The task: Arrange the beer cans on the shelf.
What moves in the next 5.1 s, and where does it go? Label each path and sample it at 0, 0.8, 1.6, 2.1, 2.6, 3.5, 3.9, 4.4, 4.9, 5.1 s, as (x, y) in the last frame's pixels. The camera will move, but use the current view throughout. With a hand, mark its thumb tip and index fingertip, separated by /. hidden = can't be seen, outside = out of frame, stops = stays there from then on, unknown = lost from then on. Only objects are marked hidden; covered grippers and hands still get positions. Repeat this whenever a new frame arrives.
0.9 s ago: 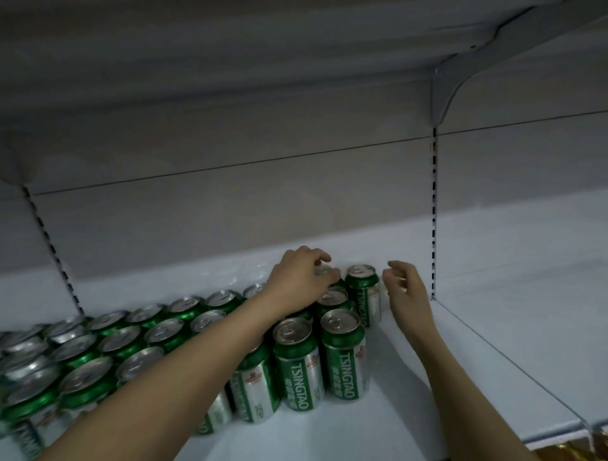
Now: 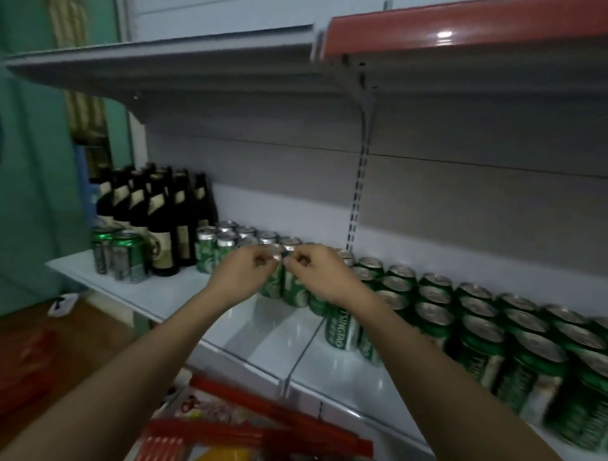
green Tsingtao beer can: (130, 257) (118, 256) (142, 246) (229, 251) (396, 253) outside outside outside outside outside
left hand: (274, 260)/(274, 266) (118, 259)/(107, 246) (150, 248)/(136, 237) (238, 231)/(231, 216) (398, 221)/(376, 209) outside outside outside (567, 292)/(536, 280) (469, 273)/(442, 264)
right hand: (285, 258)/(291, 273) (126, 269)/(136, 265) (155, 258)/(161, 244) (244, 254)/(242, 235) (376, 272)/(402, 237) outside outside outside outside (493, 279)/(496, 292)

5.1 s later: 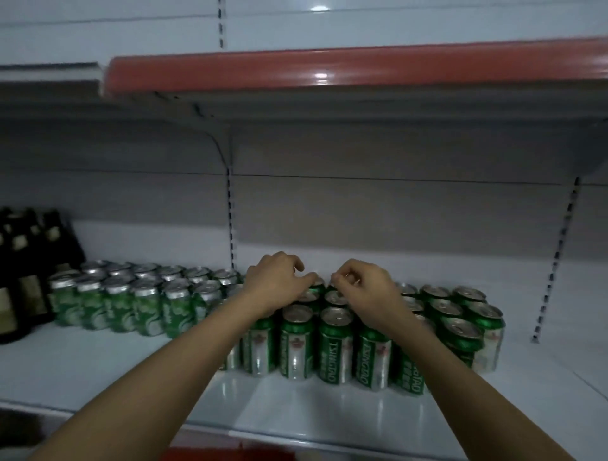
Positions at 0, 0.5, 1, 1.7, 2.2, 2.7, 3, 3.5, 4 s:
green Tsingtao beer can: outside outside outside outside outside (212, 301) (360, 287) (532, 334) (498, 361)
left hand: (318, 271)/(303, 267) (68, 309)/(69, 315) outside outside outside (211, 284)/(208, 258) (377, 262)/(354, 234) (556, 327)/(530, 306) (515, 357)/(496, 329)
right hand: (332, 273)/(336, 284) (71, 320)/(85, 332) outside outside outside/(17, 304) (209, 316)/(230, 285) (364, 300)/(380, 276) (538, 348)/(546, 318) (497, 373)/(513, 352)

